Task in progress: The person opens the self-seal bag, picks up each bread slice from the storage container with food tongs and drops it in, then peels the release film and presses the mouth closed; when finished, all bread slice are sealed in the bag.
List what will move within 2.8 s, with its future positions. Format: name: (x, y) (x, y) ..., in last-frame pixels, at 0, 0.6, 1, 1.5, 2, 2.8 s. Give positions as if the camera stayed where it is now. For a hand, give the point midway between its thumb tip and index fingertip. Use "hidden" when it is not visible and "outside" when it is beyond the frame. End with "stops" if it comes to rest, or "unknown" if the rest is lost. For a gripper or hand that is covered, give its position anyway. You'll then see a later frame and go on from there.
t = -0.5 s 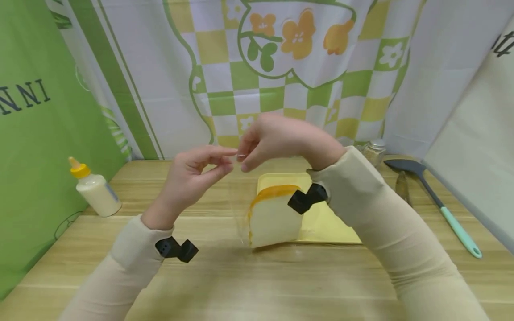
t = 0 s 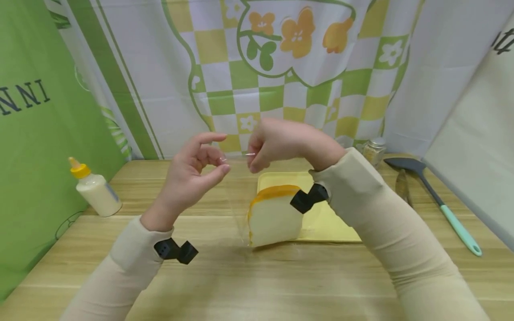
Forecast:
clear self-seal bag with bread slices: (273, 209) (273, 206) (273, 205) (272, 204) (225, 200) (218, 198)
left hand: (231, 153) (224, 154) (223, 156) (218, 156) (159, 151) (182, 150)
right hand: (260, 168) (300, 163) (325, 161) (327, 156) (283, 151) (258, 154)

